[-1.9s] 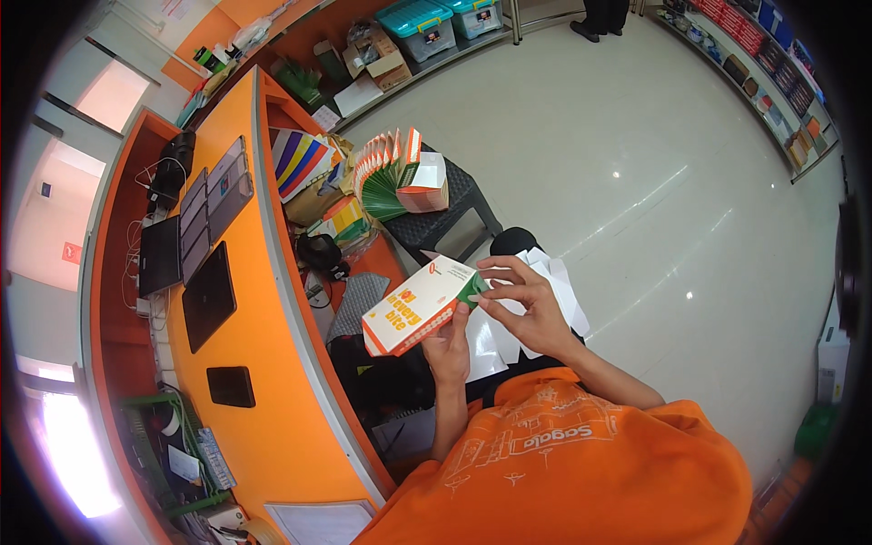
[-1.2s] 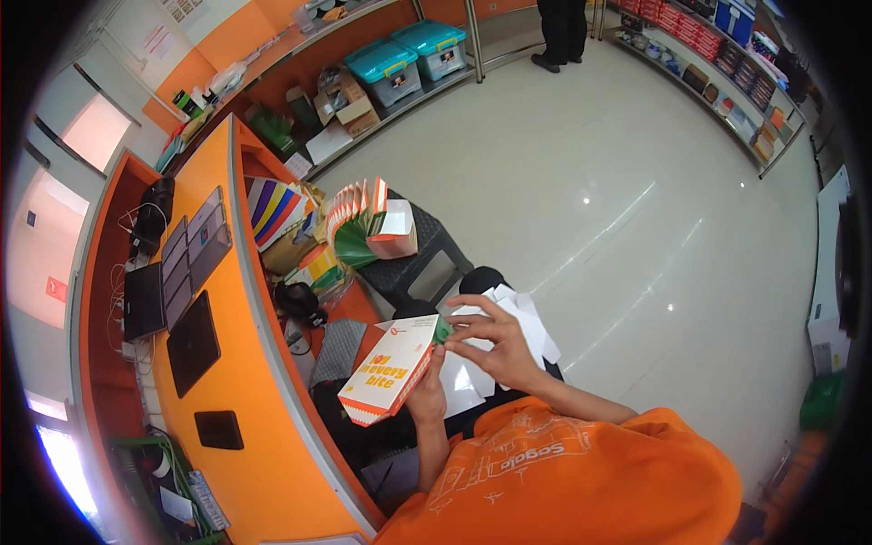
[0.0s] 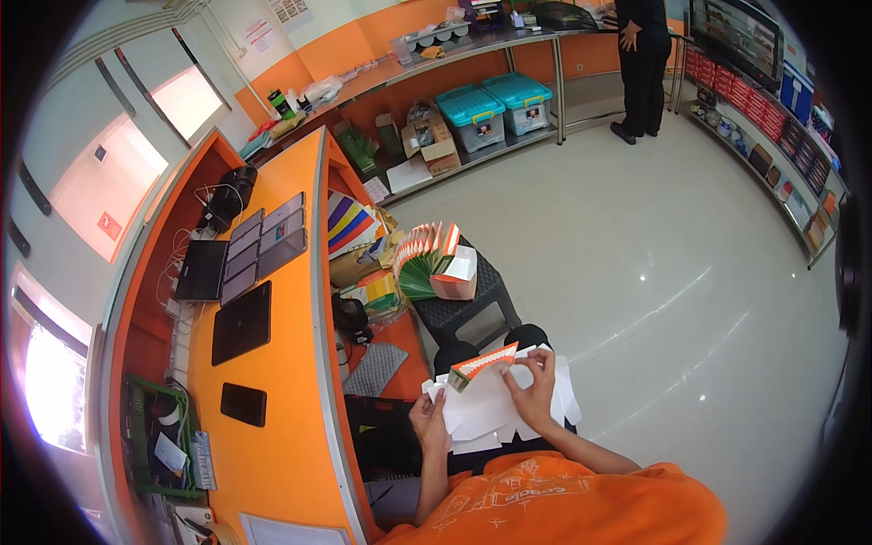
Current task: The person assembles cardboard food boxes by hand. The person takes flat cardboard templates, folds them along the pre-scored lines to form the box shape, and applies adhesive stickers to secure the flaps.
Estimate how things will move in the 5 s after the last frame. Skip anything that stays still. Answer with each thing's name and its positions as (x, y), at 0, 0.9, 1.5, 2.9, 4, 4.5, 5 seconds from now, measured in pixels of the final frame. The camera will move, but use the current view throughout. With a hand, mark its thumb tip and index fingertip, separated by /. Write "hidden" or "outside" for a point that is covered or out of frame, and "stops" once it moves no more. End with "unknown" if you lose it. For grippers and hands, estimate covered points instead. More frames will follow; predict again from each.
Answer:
orange, green and white cardboard food box: (482, 383) (500, 397) (516, 380) (523, 374) (515, 372) (466, 375) (480, 366)
left hand: (442, 393)/(442, 390) (455, 406)/(455, 402) (472, 398)/(477, 392) (487, 393)/(488, 389) (484, 390)/(477, 378) (448, 388)/(450, 387) (457, 385)/(457, 383)
right hand: (505, 372)/(516, 363) (471, 413)/(474, 401) (478, 400)/(483, 392) (493, 395)/(494, 384) (492, 389)/(492, 379) (521, 392)/(524, 363) (525, 360)/(528, 342)

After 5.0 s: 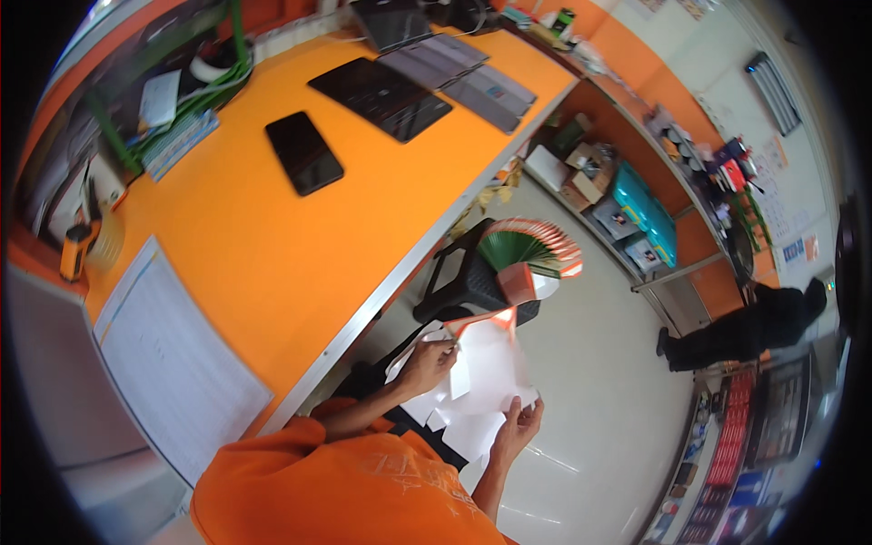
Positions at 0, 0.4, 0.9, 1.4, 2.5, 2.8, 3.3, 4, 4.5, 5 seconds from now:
orange, green and white cardboard food box: (486, 362) (498, 363) (483, 390) (525, 358) (455, 424) (469, 407) (584, 340) (540, 335) (504, 326) (514, 340)
left hand: (457, 354)/(454, 351) (398, 290)/(466, 288) (411, 286)/(479, 282) (432, 302)/(487, 309) (463, 315)/(527, 308) (504, 330)/(531, 295) (517, 371)/(538, 377) (474, 348)/(515, 367) (494, 382)/(495, 384) (472, 348)/(504, 346)
right hand: (518, 397)/(529, 388) (508, 406)/(501, 403) (488, 426)/(494, 420) (546, 413)/(561, 397) (468, 424)/(469, 392) (502, 414)/(523, 384) (566, 401)/(563, 401) (540, 397)/(538, 403) (522, 402)/(528, 395) (521, 407)/(524, 400)

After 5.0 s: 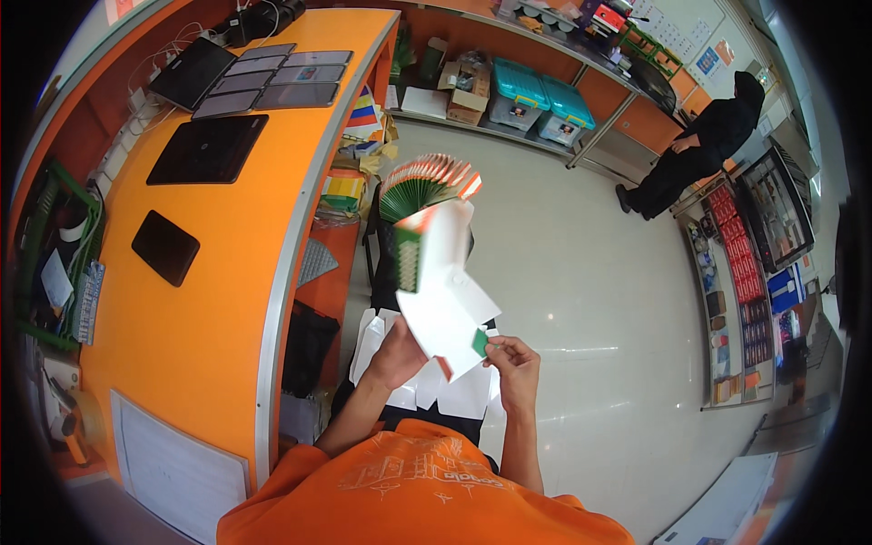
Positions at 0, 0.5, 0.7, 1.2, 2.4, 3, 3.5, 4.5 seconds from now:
orange, green and white cardboard food box: (441, 290) (436, 289) (458, 308) (467, 321) (420, 327) (429, 316) (427, 320) (411, 316)
left hand: (397, 323)/(436, 300) (411, 312)/(437, 298) (431, 330)/(441, 299) (452, 353)/(443, 304) (457, 364)/(453, 355) (443, 368)/(446, 356) (446, 367)/(447, 358) (433, 354)/(432, 347)
right hand: (489, 348)/(489, 339) (444, 373)/(500, 322) (454, 360)/(501, 320) (442, 362)/(474, 321) (452, 366)/(456, 353) (459, 362)/(456, 360) (461, 363)/(456, 360) (443, 357)/(438, 353)

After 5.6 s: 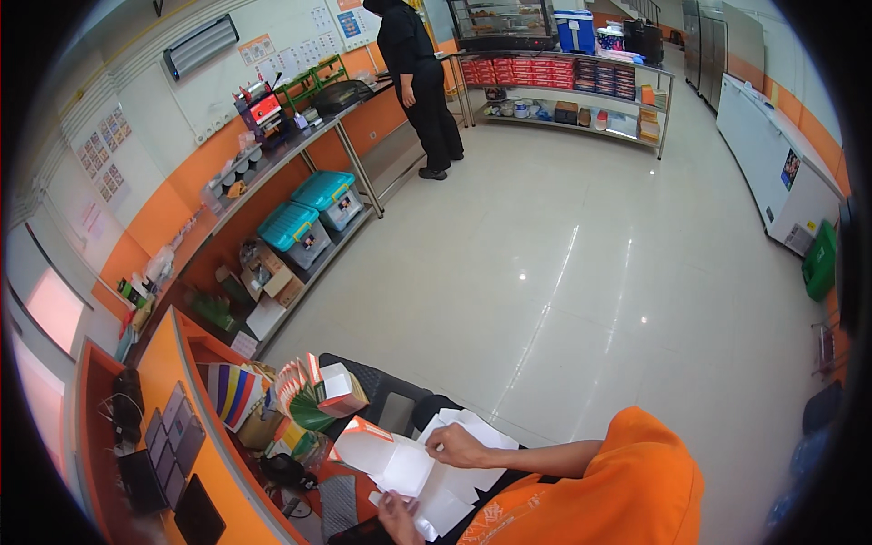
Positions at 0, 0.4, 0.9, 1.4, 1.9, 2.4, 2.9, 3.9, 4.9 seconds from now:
orange, green and white cardboard food box: (386, 459) (394, 465) (414, 485) (420, 451) (424, 441) (423, 445) (417, 444) (434, 447) (444, 447)
left hand: (393, 496)/(393, 495) (408, 495)/(403, 492) (420, 501)/(417, 498) (428, 489)/(423, 484) (433, 483)/(426, 478) (433, 482)/(425, 480) (431, 481)/(426, 479) (433, 481)/(429, 477) (435, 479)/(436, 476)
right hand: (430, 451)/(430, 448) (420, 503)/(411, 490) (428, 498)/(429, 495) (435, 481)/(431, 469) (440, 476)/(436, 471) (437, 478)/(436, 472) (436, 477)/(434, 470) (441, 479)/(433, 471) (444, 475)/(437, 469)

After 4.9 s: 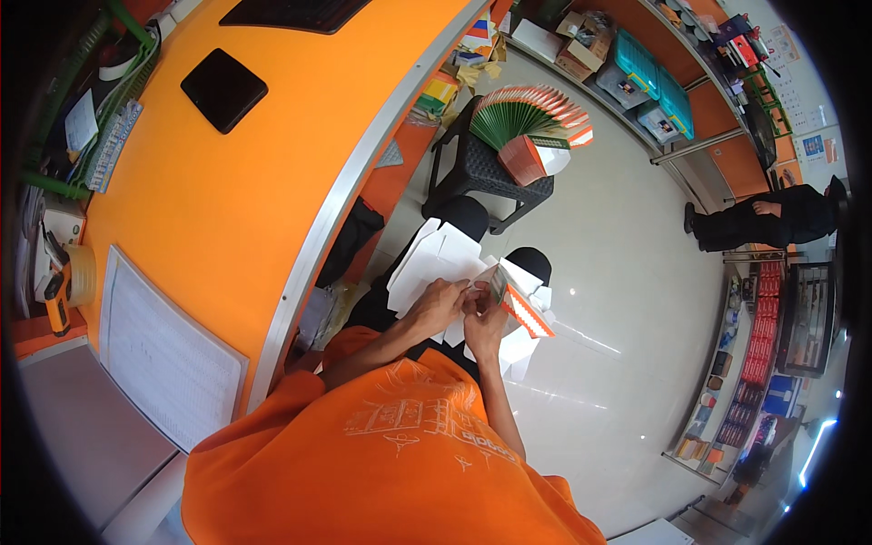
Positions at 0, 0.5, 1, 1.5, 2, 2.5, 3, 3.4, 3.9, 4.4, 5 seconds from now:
orange, green and white cardboard food box: (508, 298) (505, 296) (500, 280) (531, 251) (488, 284) (577, 230) (614, 178) (558, 136) (543, 146) stops
left hand: (467, 293)/(467, 289) (464, 293)/(465, 288) (454, 283)/(453, 280) (482, 267)/(480, 249) (465, 228)/(473, 241) (566, 206)/(567, 192) (564, 111)/(564, 85) (543, 94)/(544, 78) (555, 109)/(548, 88) (549, 108)/(551, 81) (561, 122)/(558, 95)
right hand: (470, 299)/(475, 289) (471, 298)/(470, 296) (471, 298)/(472, 295) (535, 307)/(545, 278) (514, 320)/(529, 290) (518, 275)/(525, 269) (573, 189)/(575, 182) (527, 163)/(530, 145) (514, 163)/(511, 150) (517, 157)/(519, 155) (531, 153)/(548, 144)

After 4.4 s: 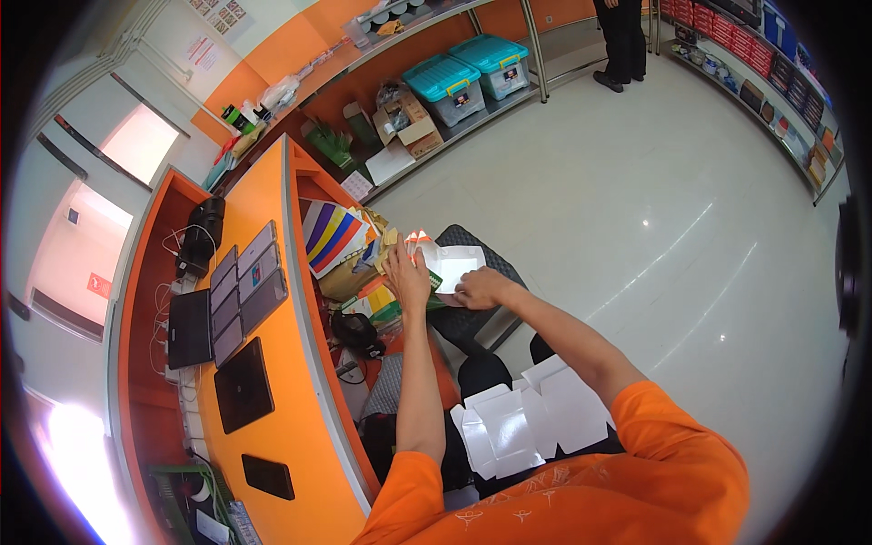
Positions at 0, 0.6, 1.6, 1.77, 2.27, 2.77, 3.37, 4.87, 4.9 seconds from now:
orange, green and white cardboard food box: (455, 267) (456, 265) (459, 293) (459, 293) (459, 293) (459, 293) (459, 293) hidden hidden
flat white cardboard box template: (531, 418) (531, 418) (536, 412) (537, 412) (539, 409) (535, 421) (541, 418) (545, 327) (555, 332)
left hand: (422, 249)/(400, 233) (440, 247)/(414, 233) (490, 439)/(458, 423) (494, 434)/(464, 418) (491, 432)/(464, 419) (476, 437)/(449, 426) (485, 430)/(464, 423) (558, 419)/(573, 350) (563, 419)/(576, 353)
right hand: (459, 294)/(460, 286) (460, 281)/(462, 255) (595, 396)/(604, 362) (599, 395)/(611, 362) (608, 377)/(608, 359) (598, 392)/(602, 378) (612, 396)/(625, 369) (617, 388)/(636, 343) (618, 391)/(638, 347)

